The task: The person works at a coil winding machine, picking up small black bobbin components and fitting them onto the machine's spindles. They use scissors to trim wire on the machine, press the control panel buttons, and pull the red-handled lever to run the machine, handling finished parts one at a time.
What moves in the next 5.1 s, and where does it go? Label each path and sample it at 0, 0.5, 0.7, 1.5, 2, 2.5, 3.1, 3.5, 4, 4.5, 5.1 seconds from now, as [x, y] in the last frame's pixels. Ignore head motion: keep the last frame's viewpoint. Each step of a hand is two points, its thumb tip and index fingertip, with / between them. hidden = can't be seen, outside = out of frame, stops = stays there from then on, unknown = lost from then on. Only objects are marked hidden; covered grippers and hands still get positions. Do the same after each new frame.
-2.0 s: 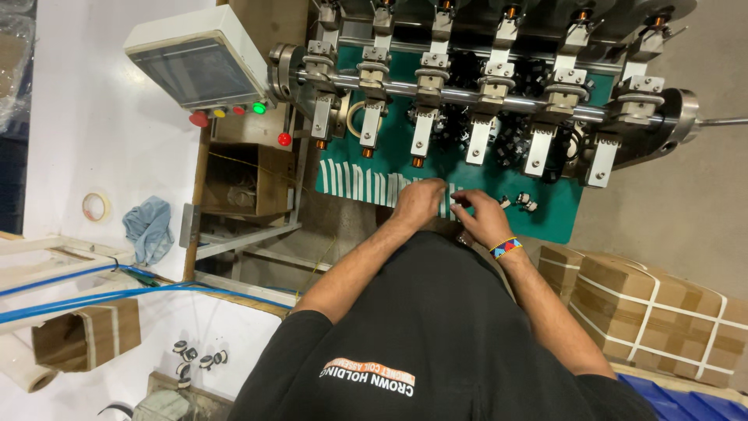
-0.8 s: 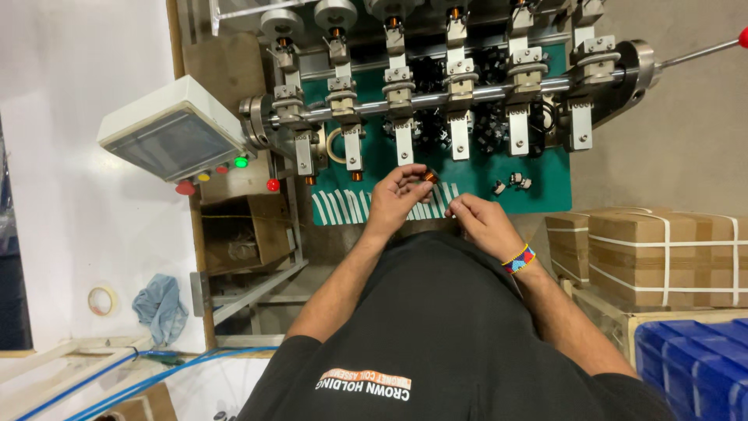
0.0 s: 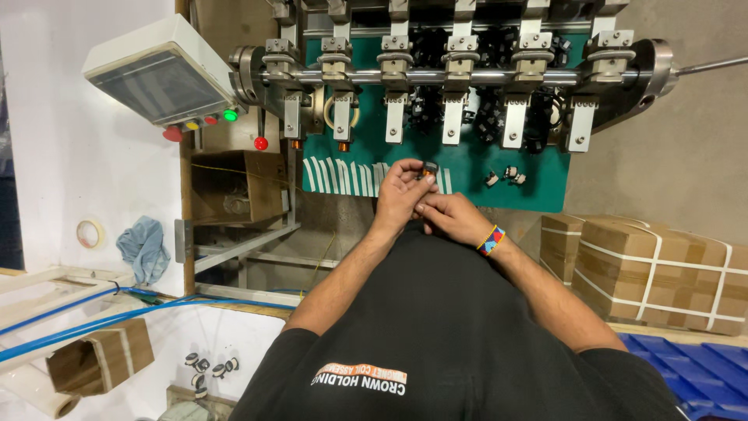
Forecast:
copper-wound bobbin: [428, 172] [395, 183] [395, 183] [434, 173] [427, 192] [404, 188] [464, 180] [491, 177] stops
copper-wound bobbin: [344, 146] [344, 146] [344, 146] [344, 146] [344, 146] [344, 146] [344, 146] [344, 146] [344, 146] [380, 160] [426, 178]
white tape strip: [448, 180] [448, 188] [418, 208] [441, 185] [431, 192] hidden hidden hidden hidden hidden hidden
left hand: [428, 179]/[421, 165] [398, 193]/[390, 176] [400, 195]/[393, 169] [428, 182]/[432, 164] [426, 206]/[431, 177] [408, 202]/[407, 155] [424, 195]/[413, 171] [356, 132]/[352, 124] [379, 191]/[384, 186] [360, 199]/[364, 179] [422, 189]/[424, 167]
right hand: [424, 209]/[423, 218] [445, 175]/[447, 170] [425, 200]/[428, 195] [456, 201]/[455, 196] [445, 184]/[444, 173] [416, 183]/[417, 178] [456, 202]/[455, 193] [492, 180]/[500, 176] [366, 159]/[366, 154] [382, 171]/[384, 197] [437, 192]/[442, 190]

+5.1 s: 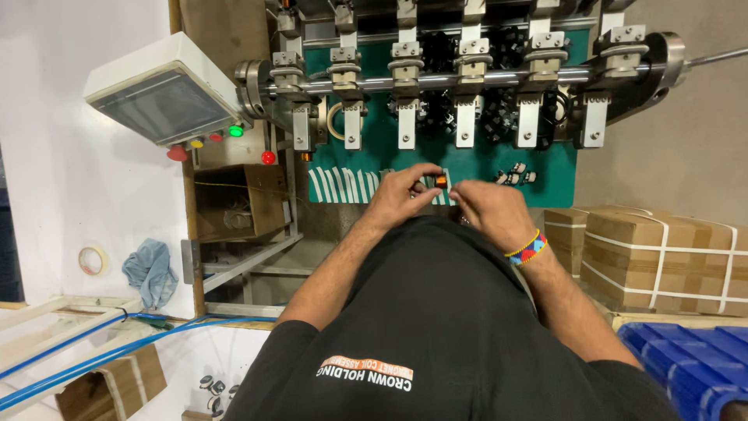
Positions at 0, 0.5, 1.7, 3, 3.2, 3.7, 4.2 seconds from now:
copper-wound bobbin: [441, 181] [445, 171] [430, 184] [424, 187] [422, 189] [440, 199] hidden
left hand: [438, 193]/[438, 170] [445, 181]/[437, 164] [430, 196]/[431, 164] [419, 201]/[419, 158] [421, 202]/[418, 159] [439, 202]/[425, 177] [320, 136]/[315, 130]
right hand: [456, 194]/[459, 193] [440, 201]/[437, 216] [436, 185]/[439, 172] [431, 187]/[432, 177] [429, 185]/[430, 181] [448, 200]/[445, 191] [477, 182]/[479, 168]

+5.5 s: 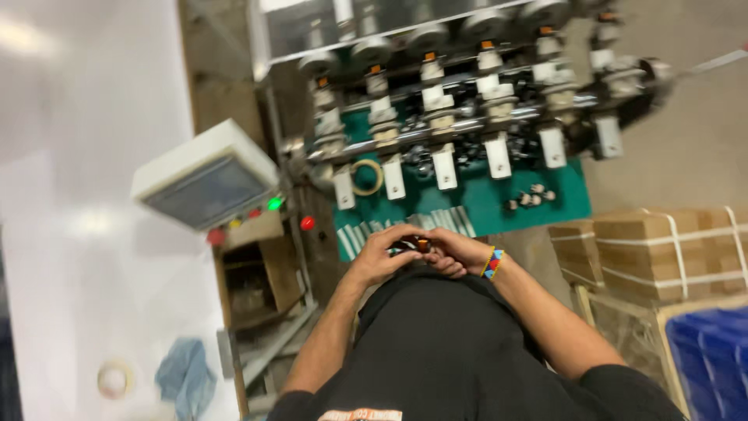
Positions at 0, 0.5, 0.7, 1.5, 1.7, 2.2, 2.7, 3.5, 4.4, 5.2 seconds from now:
copper-wound bobbin: [421, 244] [473, 220] [490, 222] [451, 226] [450, 235] [462, 223] [460, 221] [498, 230] [547, 217] hidden
white tape strip: hidden hidden hidden [462, 224] [464, 226] [459, 223] [461, 232] [490, 230] hidden hidden
left hand: [418, 255]/[424, 234] [455, 229]/[455, 210] [463, 230]/[466, 213] [446, 238]/[432, 226] [446, 246]/[431, 232] [456, 238]/[451, 209] [451, 234]/[450, 215] [486, 244]/[484, 202] [468, 218]/[443, 191] [443, 169]/[421, 149]
right hand: [425, 232]/[436, 259] [471, 236]/[471, 238] [494, 204]/[488, 208] [467, 221]/[465, 205] [457, 212]/[453, 207] [461, 228]/[457, 215] [474, 242]/[474, 241] [494, 226]/[490, 218] [535, 224]/[539, 210] [532, 272]/[531, 271]

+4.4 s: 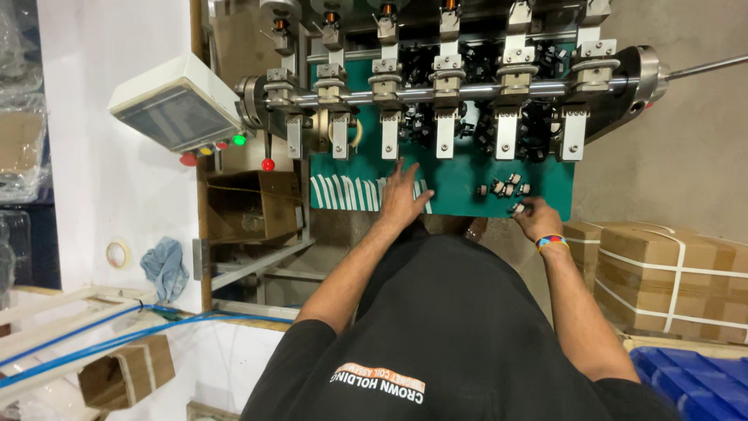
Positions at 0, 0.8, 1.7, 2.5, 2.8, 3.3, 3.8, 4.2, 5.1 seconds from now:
handful of black bobbins: hidden hidden hidden hidden hidden [391, 134] [402, 193] [411, 197] [472, 220]
empty black bobbin: hidden hidden hidden hidden hidden hidden hidden [439, 185] [534, 185]
left hand: [434, 193]/[415, 160] [425, 137]/[409, 111] [413, 148]/[415, 122] [420, 145]/[417, 116] [404, 154]/[403, 123] [402, 136]/[403, 120] [406, 171]/[426, 177] [422, 174]/[434, 179] [480, 195]/[495, 199]
right hand: [512, 214]/[523, 200] [495, 261]/[496, 260] [480, 257]/[482, 255] [476, 258]/[479, 257] [477, 257]/[480, 257] [473, 249]/[476, 250] [436, 201]/[445, 190] [439, 190]/[445, 177] [521, 196]/[526, 185]

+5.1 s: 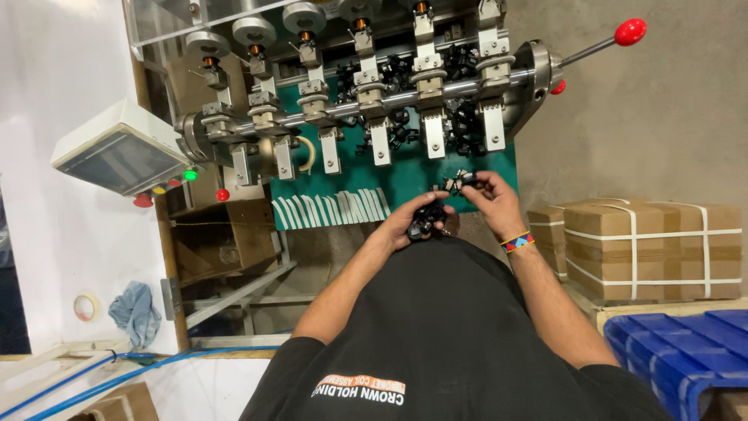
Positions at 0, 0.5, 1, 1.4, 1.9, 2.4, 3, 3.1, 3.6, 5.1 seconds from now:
handful of black bobbins: [425, 220] [416, 225] [425, 195] [405, 194] [384, 221] [399, 197] [373, 203] [369, 225] [365, 218] [304, 207]
empty black bobbin: [470, 179] [497, 159] stops
empty black bobbin: hidden hidden hidden [415, 191] [440, 166] stops
empty black bobbin: hidden hidden hidden hidden hidden hidden hidden hidden [369, 197] [338, 179]
left hand: [428, 195]/[444, 197] [428, 204]/[435, 198] [437, 199]/[438, 177] [417, 198]/[419, 176] [389, 199]/[399, 194] [407, 206]/[403, 177] [385, 199]/[385, 190] [372, 196]/[382, 204] [365, 195]/[373, 188] [315, 210]/[311, 197]
right hand: [467, 191]/[471, 179] [492, 163]/[495, 159] [451, 185]/[437, 193] [428, 189]/[424, 191] [454, 164]/[441, 170] [428, 183]/[419, 193] [405, 188]/[402, 186] [408, 179]/[405, 178] [398, 184]/[397, 177] [335, 201]/[327, 202]

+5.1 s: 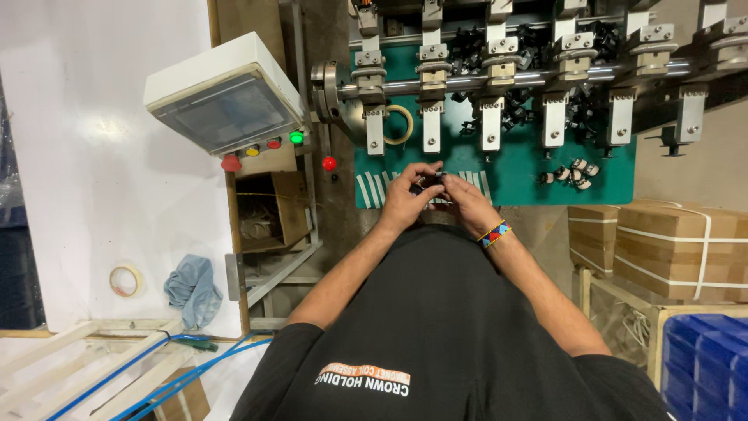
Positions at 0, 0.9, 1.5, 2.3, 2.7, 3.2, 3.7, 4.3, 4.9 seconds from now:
handful of black bobbins: [425, 184] [393, 188] hidden hidden hidden hidden hidden hidden hidden
empty black bobbin: [436, 179] [430, 157] stops
left hand: [441, 188]/[432, 173] [404, 193]/[394, 179] [373, 197]/[383, 203] [407, 214]/[404, 192] [398, 210]/[400, 203] [378, 256]/[378, 267] [423, 238]/[419, 235] [431, 275]/[424, 278] [428, 273]/[424, 273]
right hand: [450, 180]/[435, 181] [415, 187]/[414, 177] [397, 164]/[386, 169] [428, 174]/[413, 189] [518, 149]/[505, 147] [534, 182]/[572, 160] [542, 177]/[549, 157] [556, 174]/[556, 155] [546, 180]/[546, 160]

